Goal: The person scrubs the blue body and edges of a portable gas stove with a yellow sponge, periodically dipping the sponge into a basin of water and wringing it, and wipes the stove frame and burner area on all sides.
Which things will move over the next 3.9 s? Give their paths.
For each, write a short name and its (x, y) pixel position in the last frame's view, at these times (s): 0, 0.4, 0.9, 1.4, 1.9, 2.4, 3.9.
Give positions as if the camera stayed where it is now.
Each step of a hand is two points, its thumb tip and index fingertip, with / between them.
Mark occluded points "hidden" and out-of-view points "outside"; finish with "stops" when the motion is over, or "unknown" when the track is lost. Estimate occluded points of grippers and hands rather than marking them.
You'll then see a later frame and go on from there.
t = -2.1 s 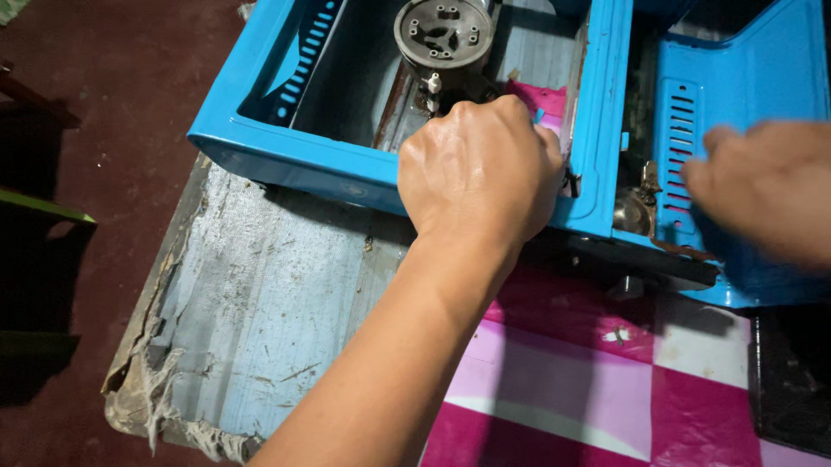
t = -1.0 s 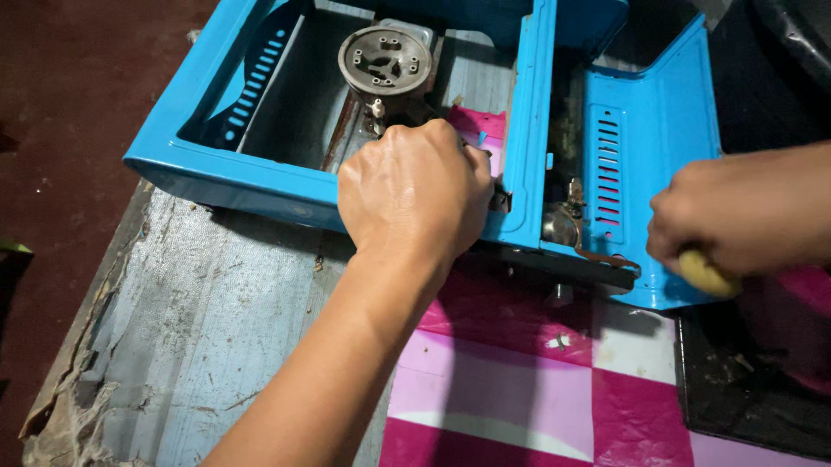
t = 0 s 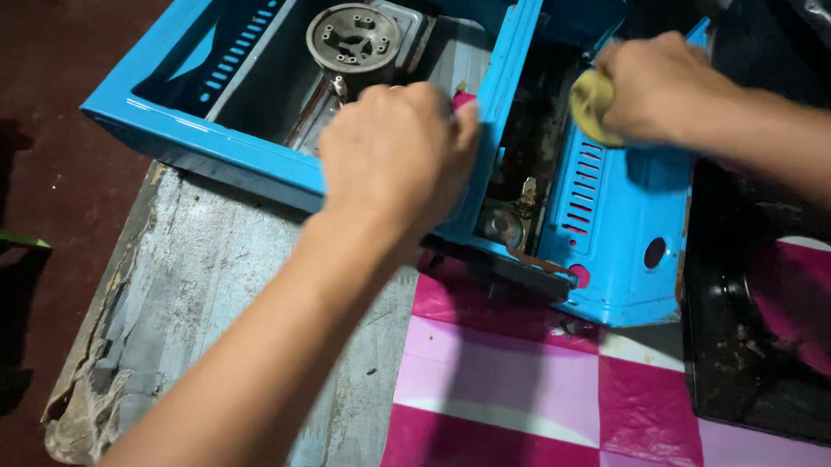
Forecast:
blue portable gas stove: (409, 117) (397, 116) (398, 116) (402, 120) (390, 119) (402, 124) (405, 116)
round yellow sponge: (595, 106) (555, 238) (569, 114) (578, 98) (547, 210) (584, 93) (574, 146)
left hand: (470, 106)/(426, 131) (509, 115)/(458, 138) (507, 114)/(456, 137) (509, 118)/(458, 137) (503, 120)/(452, 142) (511, 122)/(460, 144) (512, 109)/(466, 123)
right hand: (603, 120)/(600, 86) (575, 224)/(554, 204) (604, 129)/(604, 122) (611, 122)/(603, 110) (592, 210)/(584, 207) (600, 113)/(600, 90) (587, 150)/(582, 133)

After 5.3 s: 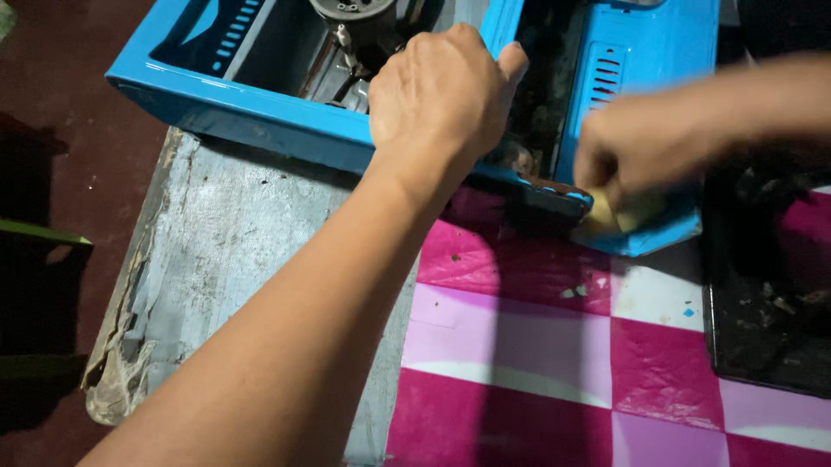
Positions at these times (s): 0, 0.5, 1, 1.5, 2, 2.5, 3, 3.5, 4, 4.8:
round yellow sponge: (610, 213) (633, 204) (636, 237) (617, 246) (601, 182) (605, 226) (630, 248) (605, 150) (672, 231) (629, 244)
right hand: (608, 210)/(595, 202) (636, 202)/(629, 199) (631, 216)/(621, 197) (615, 226)/(609, 206) (596, 193)/(577, 168) (617, 203)/(621, 203) (620, 226)/(626, 234) (617, 150)/(608, 159) (663, 223)/(677, 226) (625, 204)/(607, 224)

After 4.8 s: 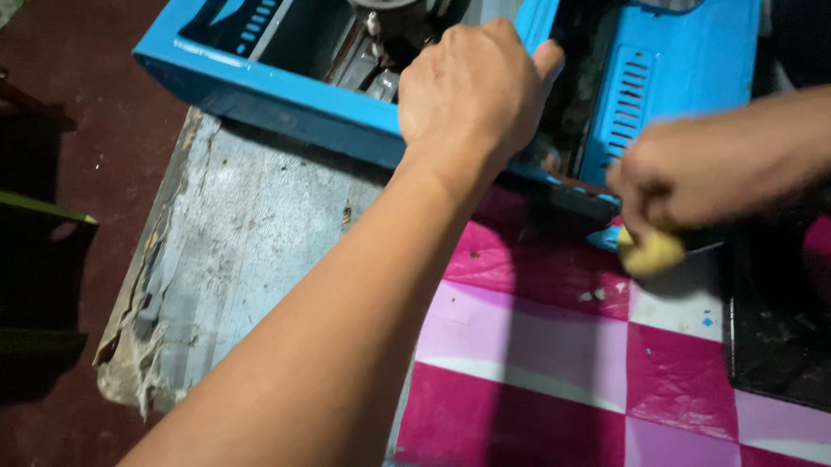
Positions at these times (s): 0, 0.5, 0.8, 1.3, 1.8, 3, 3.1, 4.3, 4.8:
blue portable gas stove: (445, 61) (453, 60) (459, 63) (464, 64) (463, 58) (450, 46) (449, 46) (430, 54) (416, 48)
round yellow sponge: (651, 252) (633, 260) (633, 194) (621, 173) (604, 91) outside outside (701, 146) outside
left hand: (558, 49)/(500, 63) (562, 51)/(501, 64) (566, 52)/(506, 66) (567, 55)/(504, 69) (565, 51)/(503, 72) (556, 38)/(493, 69) (558, 39)/(492, 67) (623, 46)/(602, 23) (510, 62)/(510, 56)
right hand: (648, 212)/(628, 230) (657, 242)/(642, 237) (643, 170)/(645, 176) (619, 201)/(606, 189) (624, 120)/(624, 89) (717, 42)/(695, 20) (734, 28)/(709, 6) (727, 159)/(728, 103) outside

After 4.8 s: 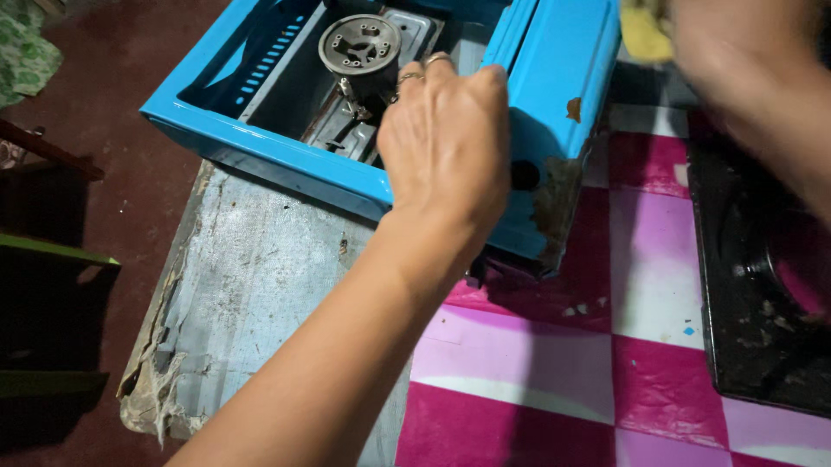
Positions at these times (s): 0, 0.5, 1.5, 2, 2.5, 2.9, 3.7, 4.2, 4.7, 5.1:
blue portable gas stove: (396, 104) (402, 97) (416, 100) (417, 99) (417, 101) (417, 97) (424, 86) (427, 85) (438, 90) (431, 90)
round yellow sponge: (645, 31) (542, 111) (609, 109) (635, 55) (626, 88) (618, 117) (611, 158) (632, 147) (646, 103) (617, 228)
left hand: (480, 112)/(480, 107) (495, 118)/(484, 88) (524, 125)/(495, 94) (525, 126)/(499, 95) (525, 122)/(499, 93) (521, 120)/(494, 93) (537, 72)/(486, 98) (531, 43)/(503, 77) (540, 49)/(509, 76) (537, 52)/(504, 68)
right hand: (668, 17)/(664, 30) (599, 143)/(556, 112) (630, 131)/(614, 77) (647, 72)/(635, 50) unknown

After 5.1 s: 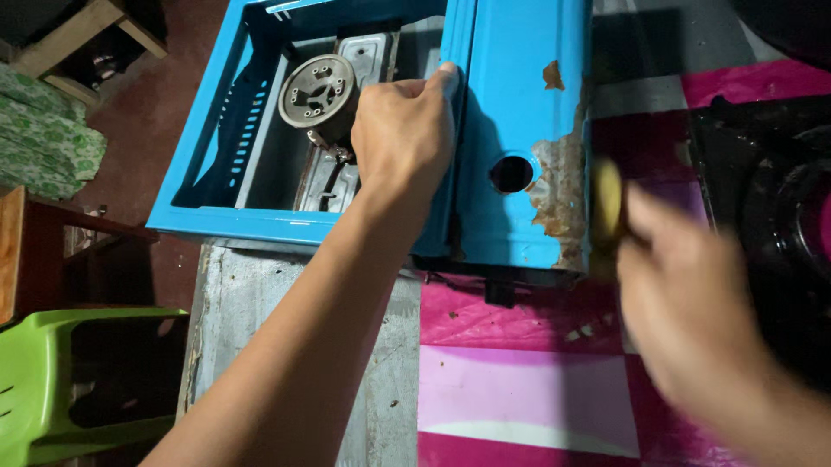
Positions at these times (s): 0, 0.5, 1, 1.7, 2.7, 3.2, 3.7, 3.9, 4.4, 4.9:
blue portable gas stove: (383, 123) (385, 122) (396, 130) (388, 117) (365, 121) (354, 127) (355, 58) stops
round yellow sponge: (606, 208) (605, 97) hidden hidden (591, 278) (760, 109) outside outside outside outside
left hand: (450, 65)/(434, 84) (449, 66)/(433, 84) (457, 61)/(442, 83) (458, 46)/(452, 87) (441, 37)/(432, 64) (460, 42)/(437, 47) outside outside outside outside
right hand: (611, 256)/(593, 201) (614, 138)/(607, 58) outside (614, 193)/(585, 188) (596, 294)/(586, 276) (762, 170)/(729, 111) outside outside outside outside

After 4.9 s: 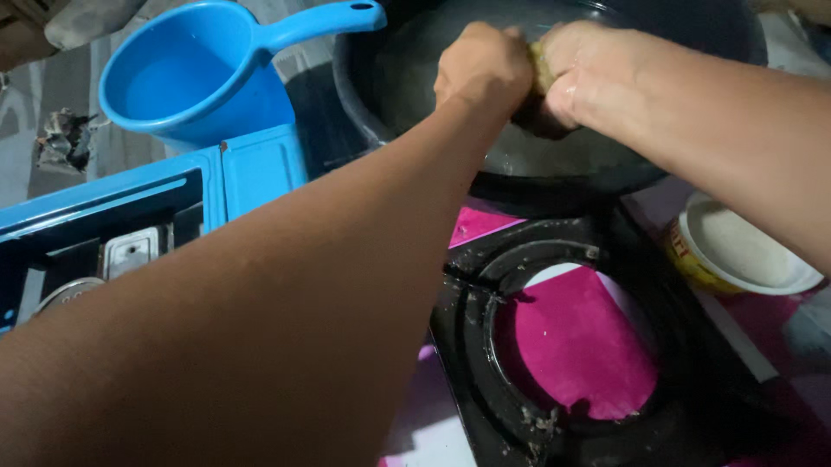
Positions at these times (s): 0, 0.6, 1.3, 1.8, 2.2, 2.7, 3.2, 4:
round yellow sponge: (538, 67) (522, 86) hidden hidden hidden hidden hidden hidden
left hand: (530, 19)/(511, 46) (494, 51)/(471, 73) (569, 17)/(540, 29) outside/(540, 9) outside/(531, 23) outside/(597, 24) outside/(588, 1) (504, 6)/(498, 26)
right hand: (531, 95)/(538, 107) (506, 50)/(502, 72) outside/(506, 44) outside/(533, 39) outside/(527, 41) outside/(513, 26) outside (534, 40)/(558, 9)

